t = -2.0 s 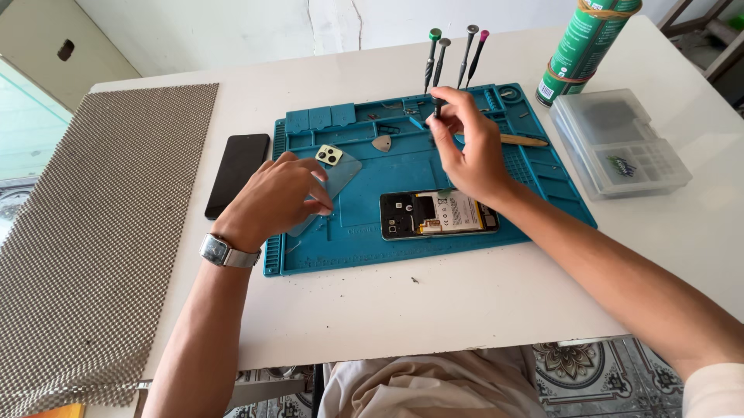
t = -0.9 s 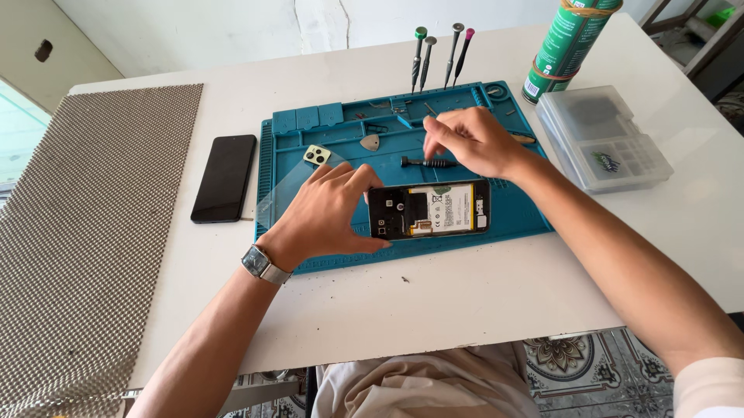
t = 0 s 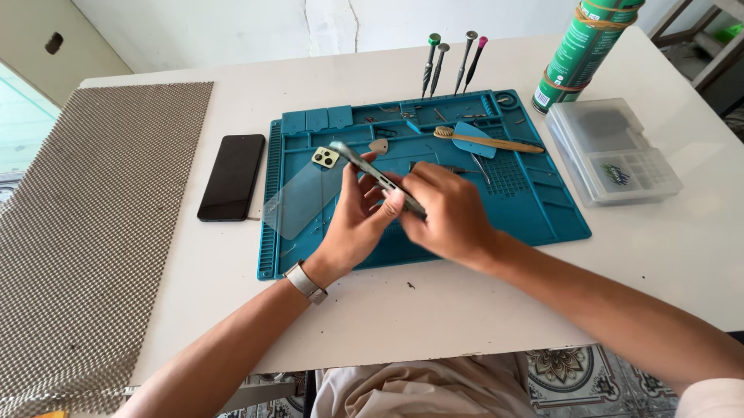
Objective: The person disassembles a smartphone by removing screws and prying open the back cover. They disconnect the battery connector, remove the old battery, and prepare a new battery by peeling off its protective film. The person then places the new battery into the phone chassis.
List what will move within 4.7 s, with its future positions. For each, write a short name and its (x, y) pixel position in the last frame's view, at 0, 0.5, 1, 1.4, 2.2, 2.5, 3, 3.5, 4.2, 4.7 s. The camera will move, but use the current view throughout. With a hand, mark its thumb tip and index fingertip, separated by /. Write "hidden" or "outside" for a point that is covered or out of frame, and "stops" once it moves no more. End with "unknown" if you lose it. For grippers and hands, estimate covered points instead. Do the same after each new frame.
opened smartphone with exposed battery: (378, 178) (366, 184) (370, 195) (378, 196) (371, 200) (370, 203) (381, 206) stops
blue plastic pry card: (474, 139) (474, 139) (479, 149) (482, 150) (443, 132) (437, 129) (433, 171) (425, 189) (422, 193) (410, 201)
wooden toothbrush: (489, 140) (489, 140) (477, 132) (480, 114) (489, 155) stops
left hand: (399, 199)/(377, 155) (366, 180)/(377, 155) (376, 185)/(389, 161) (381, 184)/(393, 163) (350, 165)/(394, 164) (351, 168)/(393, 171) (374, 187)/(384, 189) (394, 205)/(400, 184) (394, 205)/(398, 171) (386, 199)/(394, 175)
right hand: (397, 201)/(397, 184) (448, 146)/(469, 124) (456, 153)/(484, 121) (468, 126)/(476, 113) (452, 138)/(454, 106) (439, 136)/(447, 136) (423, 167)/(416, 174) (417, 176)/(421, 196) (410, 181)/(418, 200) (402, 190)/(410, 206)

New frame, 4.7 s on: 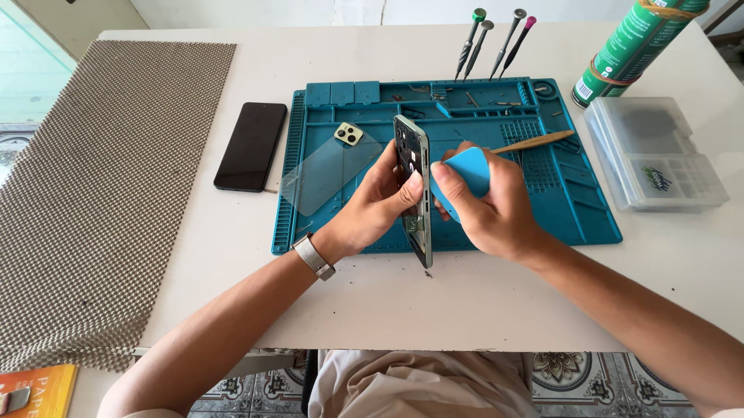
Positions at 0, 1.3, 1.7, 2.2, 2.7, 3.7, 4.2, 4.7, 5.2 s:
opened smartphone with exposed battery: (415, 189) (417, 188) (421, 181) (418, 176) (410, 176) (392, 158) (394, 160) (401, 169) (402, 175)
blue plastic pry card: (462, 181) (460, 177) (468, 160) (464, 153) (455, 170) (428, 211) (424, 217) (425, 223) (418, 242)
left hand: (419, 180)/(428, 155) (421, 177)/(434, 150) (432, 192)/(428, 140) (427, 188)/(425, 147) (419, 185)/(418, 150) (394, 150)/(402, 146) (395, 150)/(400, 154) (403, 155)/(411, 161) (404, 162)/(413, 164)
right hand: (438, 172)/(444, 189) (442, 166)/(445, 190) (459, 140)/(449, 167) (461, 132)/(441, 152) (446, 155)/(437, 180) (415, 200)/(416, 223) (407, 216)/(415, 234) (404, 234)/(411, 246) (399, 250)/(395, 271)

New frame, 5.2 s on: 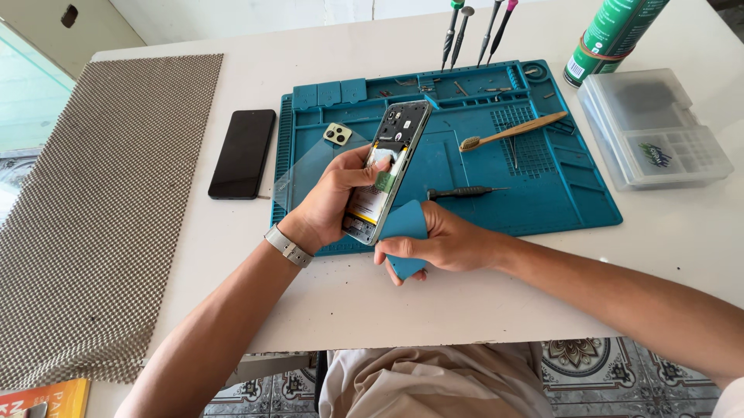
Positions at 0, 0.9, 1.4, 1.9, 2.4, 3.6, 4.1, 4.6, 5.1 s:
opened smartphone with exposed battery: (387, 173) (373, 154) (375, 154) (378, 158) (380, 163) (383, 151) (407, 175) (418, 192) (386, 155)
blue plastic pry card: (405, 238) (392, 256) (404, 218) (407, 218) (408, 212) (402, 219) stops
left hand: (387, 160)/(398, 161) (370, 151)/(381, 147) (368, 144)/(382, 153) (375, 147)/(385, 152) (379, 153)/(388, 145) (377, 160)/(369, 138) (399, 196)/(381, 144) (411, 214)/(395, 162) (384, 168)/(367, 147)
right hand: (386, 247)/(385, 268) (374, 270)/(373, 283) (392, 207)/(381, 241) (393, 204)/(385, 237) (393, 201)/(384, 229) (383, 238)/(374, 243) (381, 246)/(374, 233) (384, 252)/(381, 239) (380, 236)/(372, 218)

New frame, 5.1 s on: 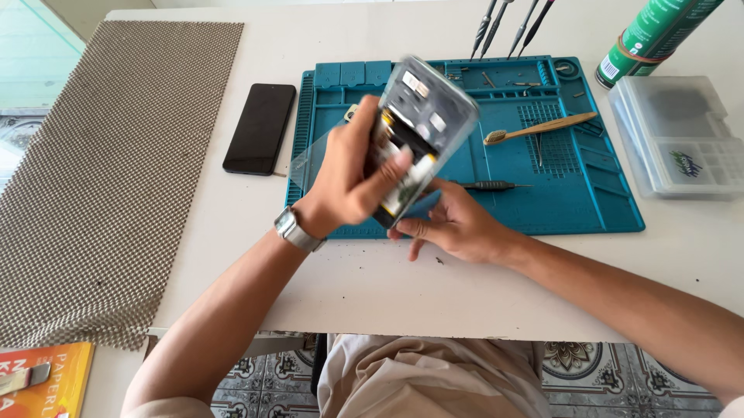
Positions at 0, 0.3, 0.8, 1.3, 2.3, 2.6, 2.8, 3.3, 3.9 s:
opened smartphone with exposed battery: (413, 142) (389, 141) (396, 148) (395, 148) (390, 144) (386, 143) (385, 142) (380, 145) (389, 146)
left hand: (410, 155)/(392, 131) (385, 126)/(399, 120) (385, 131)/(399, 150) (386, 127)/(398, 150) (378, 124)/(393, 145) (376, 124)/(392, 143) (371, 125)/(390, 129) (368, 125)/(386, 132) (374, 124)/(395, 133)
right hand: (399, 226)/(389, 206) (408, 204)/(405, 207) (403, 214)/(407, 227) (402, 221)/(404, 234) (407, 210)/(410, 225) (406, 211)/(409, 228) (402, 216)/(406, 231) (397, 221)/(403, 236) (398, 232)/(403, 244)

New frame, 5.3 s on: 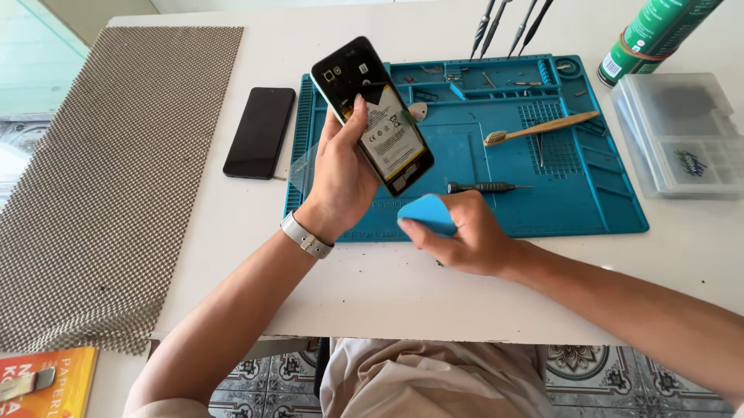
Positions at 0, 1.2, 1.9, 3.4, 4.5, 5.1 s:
opened smartphone with exposed battery: (373, 117) (377, 126) (345, 134) (391, 158) (395, 167) (395, 166)
dark precision screwdriver: (486, 187) (486, 187) (486, 187) (481, 157) (469, 147) (461, 153)
blue plastic pry card: (427, 216) (406, 263) (483, 150) hidden hidden (473, 166)
left hand: (359, 104)/(371, 92) (354, 132)/(403, 92) (334, 107)/(355, 93) (339, 106)/(369, 97) (352, 112)/(364, 126) (353, 110)/(366, 127)
right hand: (407, 233)/(412, 238) (397, 274)/(391, 253) (459, 163)/(484, 140) (484, 169)/(506, 140) (451, 159)/(481, 140) (452, 163)/(475, 147)

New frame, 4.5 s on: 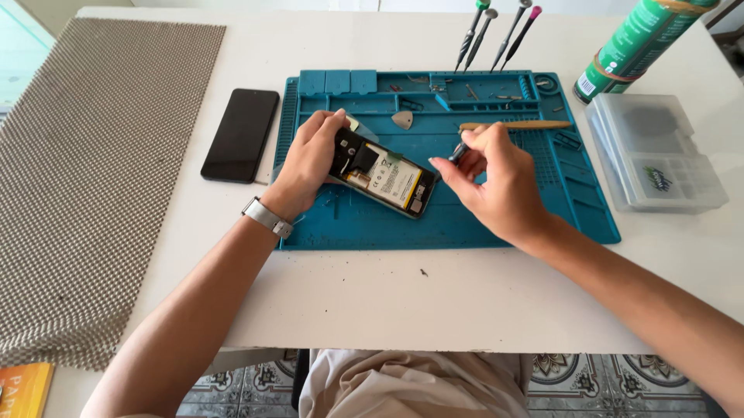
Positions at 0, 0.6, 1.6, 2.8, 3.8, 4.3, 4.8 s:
right hand: (438, 166)/(469, 148) (440, 170)/(466, 155) (439, 166)/(469, 144) (451, 174)/(462, 156) (465, 156)/(492, 128) (453, 163)/(475, 133) (452, 165)/(475, 134)

